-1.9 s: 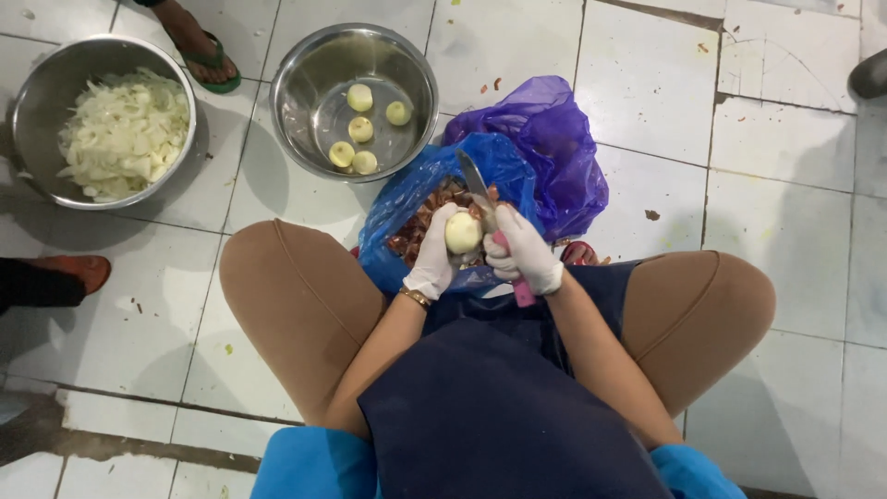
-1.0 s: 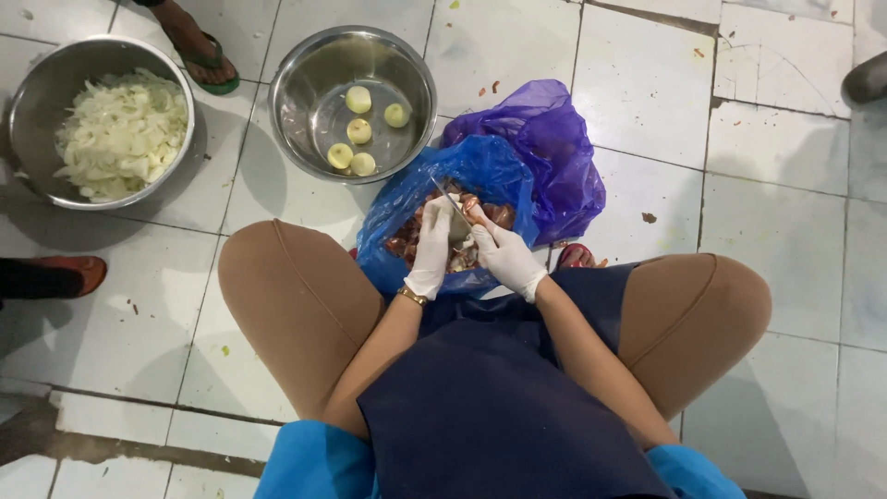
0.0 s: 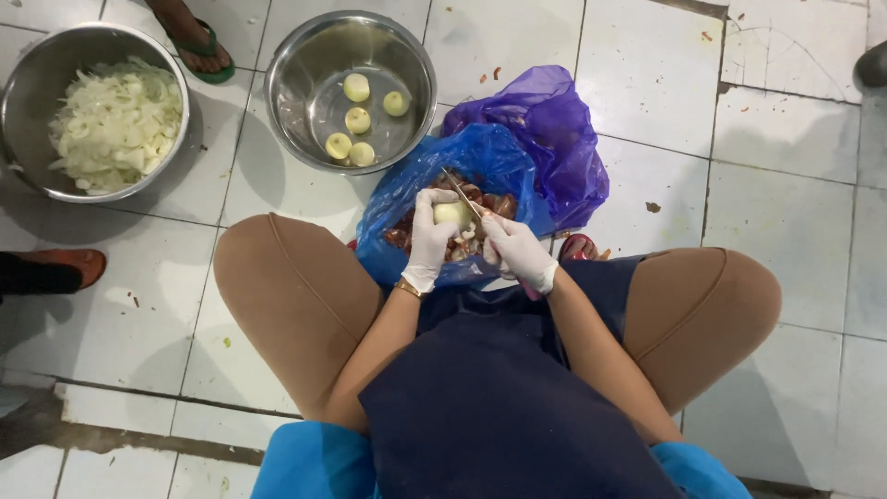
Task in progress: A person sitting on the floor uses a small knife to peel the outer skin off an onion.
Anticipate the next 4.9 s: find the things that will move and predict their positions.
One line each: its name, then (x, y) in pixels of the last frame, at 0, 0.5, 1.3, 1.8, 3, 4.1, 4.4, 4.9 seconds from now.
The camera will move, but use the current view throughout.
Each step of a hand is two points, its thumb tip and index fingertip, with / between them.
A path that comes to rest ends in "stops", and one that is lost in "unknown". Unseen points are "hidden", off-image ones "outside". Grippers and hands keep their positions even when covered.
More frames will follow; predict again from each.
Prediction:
pink-handled knife: (480, 216) (490, 216) (475, 216) (476, 226) (485, 232) (476, 220) (469, 207) (455, 214)
left hand: (451, 232)/(448, 199) (443, 210)/(435, 195) (439, 184)/(462, 187) (444, 183)/(470, 190) (451, 186)/(468, 202) (453, 197)/(454, 184) (450, 200)/(453, 191) (438, 190)/(453, 189)
right hand: (489, 220)/(481, 218) (493, 209)/(480, 228) (481, 214)/(473, 196) (480, 212)/(471, 195) (481, 199)/(482, 257) (480, 217)/(478, 190) (479, 219)/(472, 198) (468, 226)/(469, 199)

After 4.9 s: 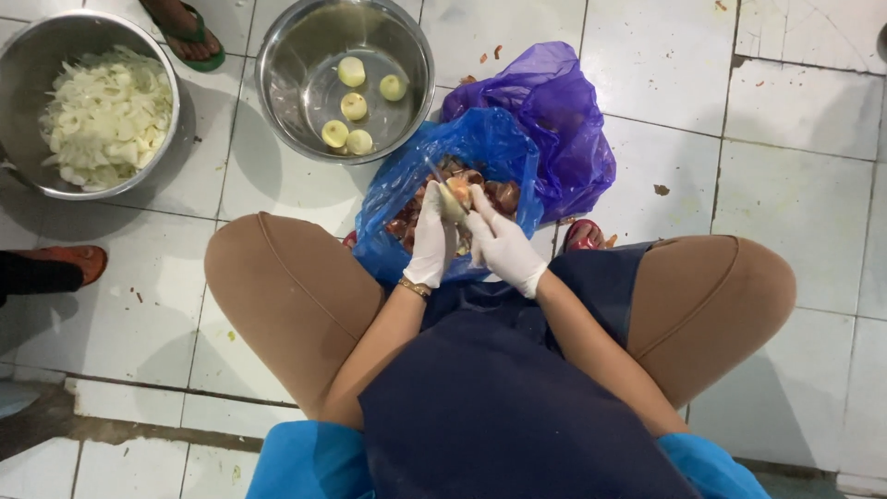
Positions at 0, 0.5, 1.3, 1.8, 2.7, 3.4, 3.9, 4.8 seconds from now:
pink-handled knife: (456, 207) (467, 199) (441, 227) (446, 227) (493, 217) (452, 221) (453, 233) (454, 226)
pale mostly peeled onion: (455, 198) (441, 204) (441, 209) (443, 212) (445, 213) (441, 204) (416, 203) (453, 208)
left hand: (438, 182)/(454, 180) (416, 176)/(444, 180) (424, 190)/(432, 187) (423, 190)/(436, 185) (441, 187)/(450, 189) (421, 194)/(440, 196) (402, 174)/(415, 176) (445, 182)/(450, 185)
right hand: (470, 219)/(471, 191) (476, 215)/(471, 191) (436, 245)/(455, 218) (447, 241)/(467, 208) (493, 201)/(491, 189) (459, 237)/(468, 198) (469, 249)/(460, 224) (460, 232)/(467, 191)

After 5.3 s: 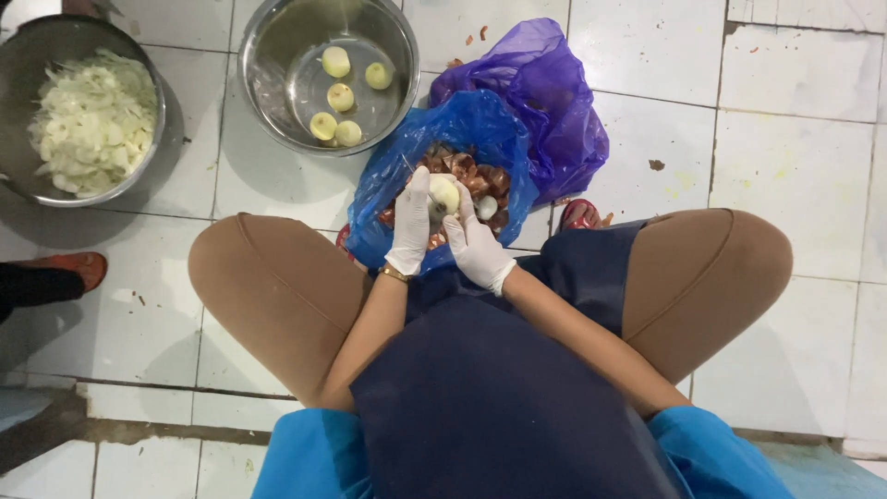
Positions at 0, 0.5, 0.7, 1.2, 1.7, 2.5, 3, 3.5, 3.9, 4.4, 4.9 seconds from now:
pink-handled knife: (437, 215) (434, 215) (434, 216) (436, 219) (437, 215) (437, 212) (448, 204) (451, 205) (490, 202) (495, 215) (486, 174)
pale mostly peeled onion: (442, 195) (440, 198) (438, 198) (439, 196) (440, 197) (445, 195) (449, 194) (454, 198) (425, 214) (458, 220) (474, 189)
left hand: (423, 164)/(444, 173) (425, 170)/(439, 186) (422, 171)/(437, 187) (417, 173)/(433, 183) (425, 168)/(440, 190) (431, 178)/(438, 192) (431, 168)/(443, 183) (456, 201)/(454, 192) (425, 209)/(446, 194) (465, 210)/(474, 190) (459, 200)/(454, 185)
right hand: (441, 217)/(453, 181) (440, 219)/(448, 174) (436, 218)/(446, 173) (438, 218)/(449, 170) (439, 216)/(454, 180) (446, 217)/(454, 175) (442, 207)/(452, 174) (461, 196)/(448, 189) (500, 167)/(503, 226) (485, 162)/(501, 248) (464, 201)/(486, 179)

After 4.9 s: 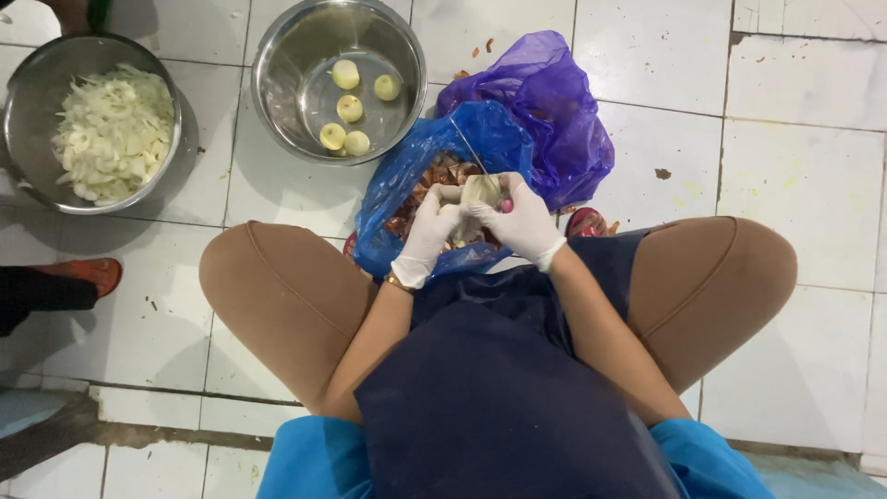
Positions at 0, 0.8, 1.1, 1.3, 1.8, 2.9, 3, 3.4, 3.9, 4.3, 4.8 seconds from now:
pink-handled knife: (491, 180) (472, 178) (492, 189) (452, 194) (448, 212) (448, 205) (450, 202) (478, 219) (461, 207) (474, 214) (475, 192)
pale mostly peeled onion: (478, 195) (467, 190) (443, 182) (458, 188) (446, 200) (446, 209) (447, 213) (436, 203) (435, 203) (364, 155) (392, 162)
left hand: (464, 206)/(459, 191) (467, 197)/(463, 183) (441, 187)/(434, 177) (452, 203)/(443, 181) (443, 210)/(446, 200) (449, 216)/(436, 212) (455, 223)/(444, 215) (439, 209)/(431, 188) (437, 207)/(429, 191) (366, 154)/(368, 160) (381, 142)/(396, 149)
right hand: (469, 207)/(490, 186) (474, 207)/(471, 170) (470, 193)/(492, 150) (464, 204)/(472, 159) (457, 222)/(455, 175) (460, 220)/(463, 179) (454, 219)/(464, 200) (469, 207)/(466, 180) (459, 184)/(467, 218) (473, 194)/(474, 211) (475, 167)/(461, 174)

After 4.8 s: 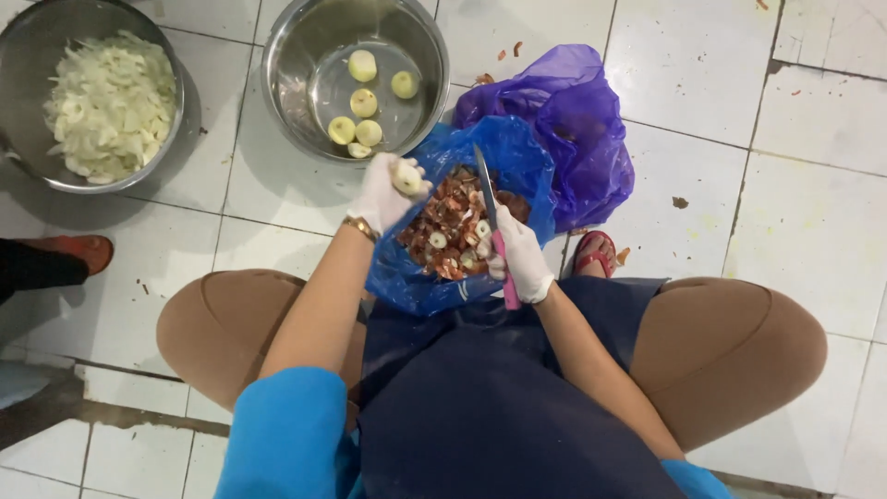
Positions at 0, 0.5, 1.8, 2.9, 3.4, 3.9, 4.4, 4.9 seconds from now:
pink-handled knife: (493, 227) (445, 225) (473, 232) (471, 239) (472, 218) (492, 234) (463, 259) (481, 240)
pale mostly peeled onion: (406, 177) (461, 239) (479, 235) (479, 234) (492, 246) (477, 268) (387, 189) (207, 124)
left hand: (397, 156)/(412, 164) (439, 210)/(449, 189) (457, 198)/(464, 178) (446, 210)/(444, 191) (466, 218)/(459, 195) (468, 215)/(473, 222) (376, 159)/(391, 166) (377, 161)/(372, 160)
right hand: (497, 204)/(480, 205) (462, 245)/(466, 214) (483, 245)/(491, 191) (470, 252)/(485, 197) (476, 237)/(482, 209) (498, 220)/(486, 222) (450, 293)/(485, 233) (460, 259)/(497, 228)

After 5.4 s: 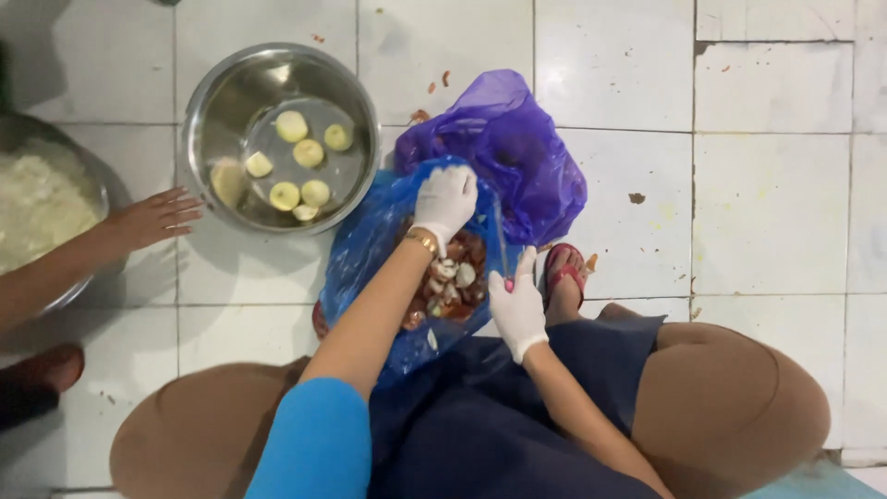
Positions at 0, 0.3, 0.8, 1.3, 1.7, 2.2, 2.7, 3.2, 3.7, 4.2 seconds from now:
pink-handled knife: (504, 261) (530, 275) (518, 313) (553, 245) (487, 241) (476, 250) (473, 251) (480, 231) (491, 231) (489, 236)
brown unpeeled onion: hidden hidden hidden (485, 181) (476, 231) (478, 229) (466, 232) (466, 235) (474, 229) (465, 236)
left hand: (471, 181)/(469, 189) (466, 182)/(460, 185) (475, 172)/(479, 171) (484, 170)/(477, 160) (464, 215)/(478, 222) (464, 203)/(482, 211) (453, 222)/(454, 222) (471, 224)/(463, 220) (478, 206)/(472, 203) (475, 218)/(467, 221)
right hand: (493, 274)/(531, 247) (511, 292)/(542, 263) (498, 319)/(522, 278) (551, 248)/(561, 223) (500, 264)/(512, 219) (479, 269)/(497, 234) (480, 267)/(487, 222) (481, 250)/(499, 224) (486, 239)/(501, 222) (487, 249)/(500, 226)

